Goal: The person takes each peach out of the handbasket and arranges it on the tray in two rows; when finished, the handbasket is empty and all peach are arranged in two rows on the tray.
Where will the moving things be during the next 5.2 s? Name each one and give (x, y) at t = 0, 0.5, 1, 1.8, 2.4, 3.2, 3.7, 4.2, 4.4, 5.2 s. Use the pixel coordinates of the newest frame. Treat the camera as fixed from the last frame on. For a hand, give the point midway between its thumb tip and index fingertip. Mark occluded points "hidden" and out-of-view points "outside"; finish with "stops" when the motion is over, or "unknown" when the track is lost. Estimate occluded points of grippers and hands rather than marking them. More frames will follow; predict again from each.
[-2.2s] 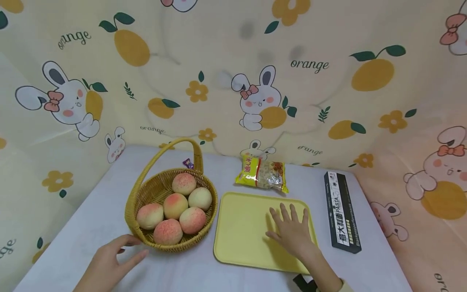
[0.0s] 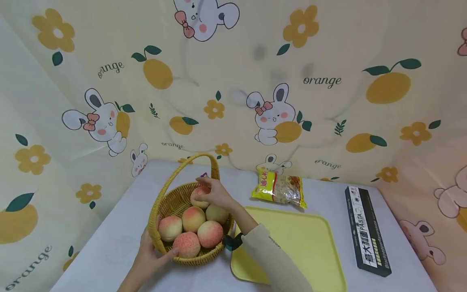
pink speckled peach: (201, 197) (201, 197) (201, 198) (201, 199) (194, 193) (200, 191) (216, 189) (242, 193) (247, 198) (256, 211)
right hand: (200, 188) (201, 189) (198, 190) (203, 197) (196, 190) (201, 187) (219, 185) (245, 190) (249, 195) (256, 209)

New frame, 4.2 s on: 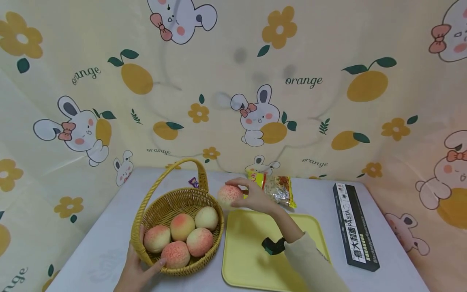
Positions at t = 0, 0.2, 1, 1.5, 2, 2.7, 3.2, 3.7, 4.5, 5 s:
pink speckled peach: (230, 196) (235, 201) (245, 214) (246, 217) (247, 219) stops
right hand: (232, 194) (237, 199) (245, 211) (246, 215) (248, 218) (248, 212) (229, 199) (191, 211) (177, 219) (181, 223)

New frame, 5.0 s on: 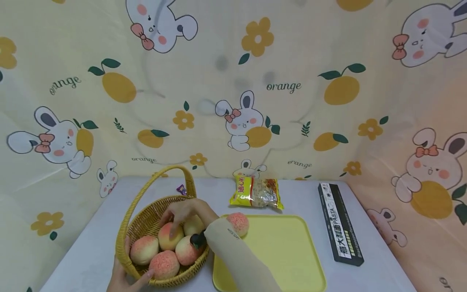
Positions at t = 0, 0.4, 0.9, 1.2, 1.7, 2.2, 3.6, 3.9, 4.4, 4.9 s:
yellow peach with red blush: (171, 237) (171, 237) (170, 237) (170, 233) (171, 221) (187, 214) (243, 204) (254, 206) (262, 215) (264, 221)
right hand: (169, 231) (169, 233) (169, 235) (168, 230) (170, 218) (185, 210) (243, 200) (254, 203) (261, 210) (264, 215)

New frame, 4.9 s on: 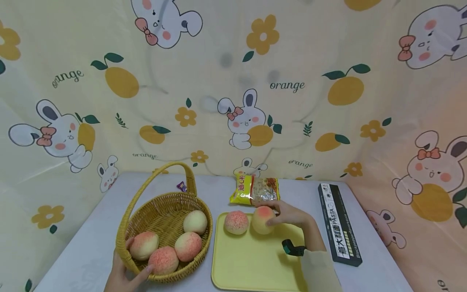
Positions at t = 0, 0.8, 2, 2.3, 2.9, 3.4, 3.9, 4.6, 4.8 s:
right hand: (264, 213) (266, 219) (267, 218) (268, 215) (235, 202) (184, 209) (156, 214) (145, 226) (144, 230)

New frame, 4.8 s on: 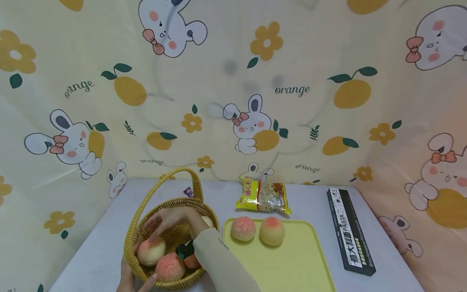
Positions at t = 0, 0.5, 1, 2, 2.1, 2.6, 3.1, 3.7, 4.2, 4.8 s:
cream and pink peach: (151, 251) (151, 251) (151, 251) (154, 237) (155, 234) (171, 218) (195, 208) (216, 201) (247, 200) (278, 199)
right hand: (151, 235) (151, 244) (151, 248) (155, 235) (156, 231) (173, 213) (197, 203) (220, 197) (252, 196) (283, 195)

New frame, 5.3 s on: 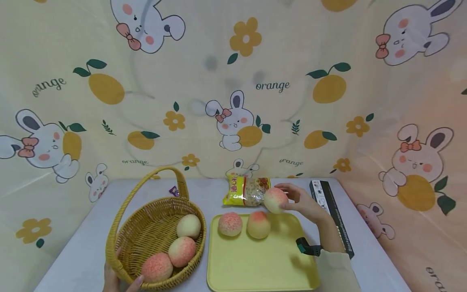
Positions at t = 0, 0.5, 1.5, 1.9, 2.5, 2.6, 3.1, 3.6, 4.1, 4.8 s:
cream and pink peach: (276, 200) (284, 212) (287, 224) (288, 225) stops
right hand: (282, 196) (287, 207) (291, 220) (292, 222) (294, 224) (294, 223) (295, 214) (283, 203) (264, 200) (219, 207)

